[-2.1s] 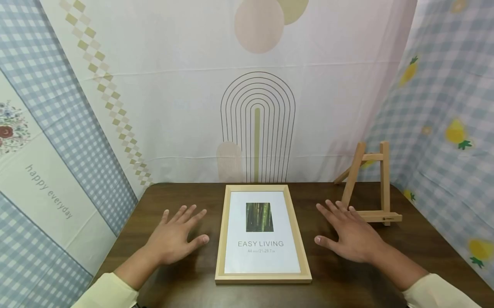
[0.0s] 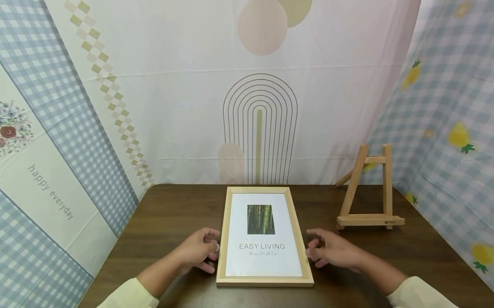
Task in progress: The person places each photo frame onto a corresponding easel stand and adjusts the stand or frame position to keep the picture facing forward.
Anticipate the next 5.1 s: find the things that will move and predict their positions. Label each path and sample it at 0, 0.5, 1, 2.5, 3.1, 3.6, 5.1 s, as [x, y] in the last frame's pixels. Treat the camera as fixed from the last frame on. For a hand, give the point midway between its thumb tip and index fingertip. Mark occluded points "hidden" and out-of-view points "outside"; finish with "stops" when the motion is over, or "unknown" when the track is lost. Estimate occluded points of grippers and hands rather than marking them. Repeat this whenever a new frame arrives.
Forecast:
light wooden photo frame: [262, 234] [262, 234] [262, 233] [263, 231] [264, 231] [263, 226] [263, 210]
left hand: [221, 241] [222, 243] [225, 247] [224, 243] [225, 244] [225, 241] [225, 230]
right hand: [308, 242] [305, 245] [301, 250] [307, 242] [306, 242] [307, 239] [306, 228]

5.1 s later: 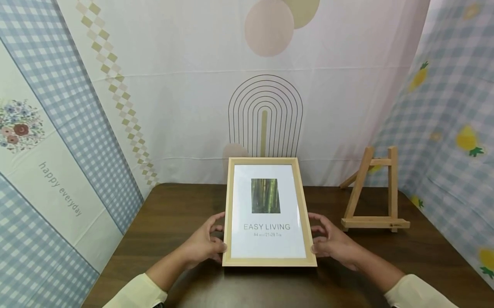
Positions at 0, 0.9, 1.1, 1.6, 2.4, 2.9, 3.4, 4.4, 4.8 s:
light wooden photo frame: [267, 210] [267, 203] [266, 201] [267, 198] [268, 192] [270, 189] [272, 185] [282, 179] [285, 179]
left hand: [229, 229] [228, 223] [228, 222] [227, 220] [229, 215] [229, 212] [231, 210] [241, 205] [243, 204]
right hand: [309, 229] [310, 224] [309, 223] [309, 221] [312, 215] [313, 214] [315, 210] [326, 206] [328, 206]

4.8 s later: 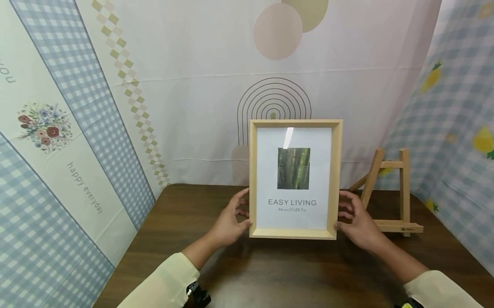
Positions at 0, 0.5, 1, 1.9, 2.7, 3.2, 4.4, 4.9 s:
light wooden photo frame: [294, 180] [298, 177] [303, 175] [309, 176] [316, 170] [318, 169] [327, 169] [330, 167]
left hand: [252, 205] [256, 202] [261, 201] [266, 201] [274, 196] [276, 195] [283, 194] [286, 193]
right hand: [338, 207] [341, 203] [346, 202] [353, 204] [359, 196] [362, 196] [370, 197] [373, 195]

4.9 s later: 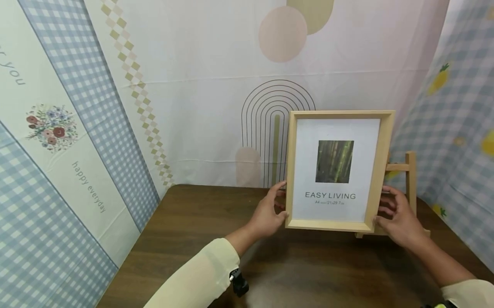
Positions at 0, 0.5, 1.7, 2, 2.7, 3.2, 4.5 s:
light wooden photo frame: [335, 172] [339, 172] [346, 171] [347, 168] [349, 164] [352, 166] [360, 165]
left hand: [289, 197] [292, 197] [298, 196] [301, 193] [304, 189] [306, 191] [313, 190]
right hand: [379, 201] [382, 201] [390, 201] [390, 196] [389, 190] [394, 193] [402, 193]

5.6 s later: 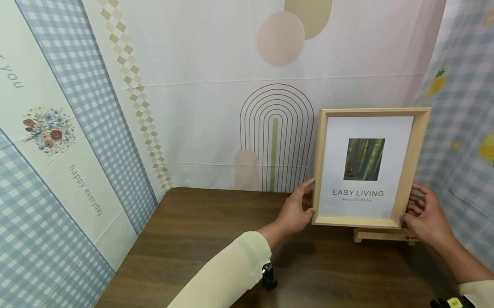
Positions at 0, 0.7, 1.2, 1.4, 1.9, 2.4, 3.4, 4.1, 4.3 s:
light wooden photo frame: [364, 169] [370, 170] [372, 168] [374, 168] [381, 172] [381, 172] [381, 173] [391, 181] [390, 181]
left hand: [316, 194] [321, 194] [324, 192] [325, 192] [330, 197] [330, 196] [334, 196] [335, 205] [335, 206]
right hand: [406, 198] [412, 199] [414, 195] [416, 195] [425, 201] [426, 201] [425, 200] [436, 210] [437, 210]

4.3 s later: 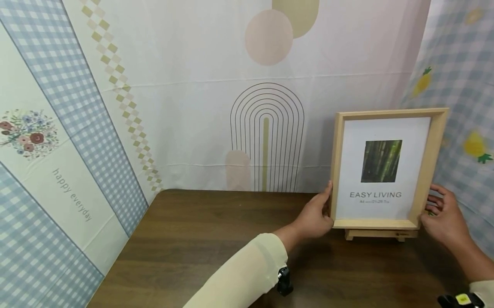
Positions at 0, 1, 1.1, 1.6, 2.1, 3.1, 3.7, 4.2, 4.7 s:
left hand: [330, 198] [335, 201] [335, 202] [337, 203] [336, 204] [337, 208] [336, 208] [331, 205] [329, 212]
right hand: [425, 197] [428, 199] [428, 199] [424, 201] [422, 202] [414, 215] [414, 216] [411, 216] [408, 215]

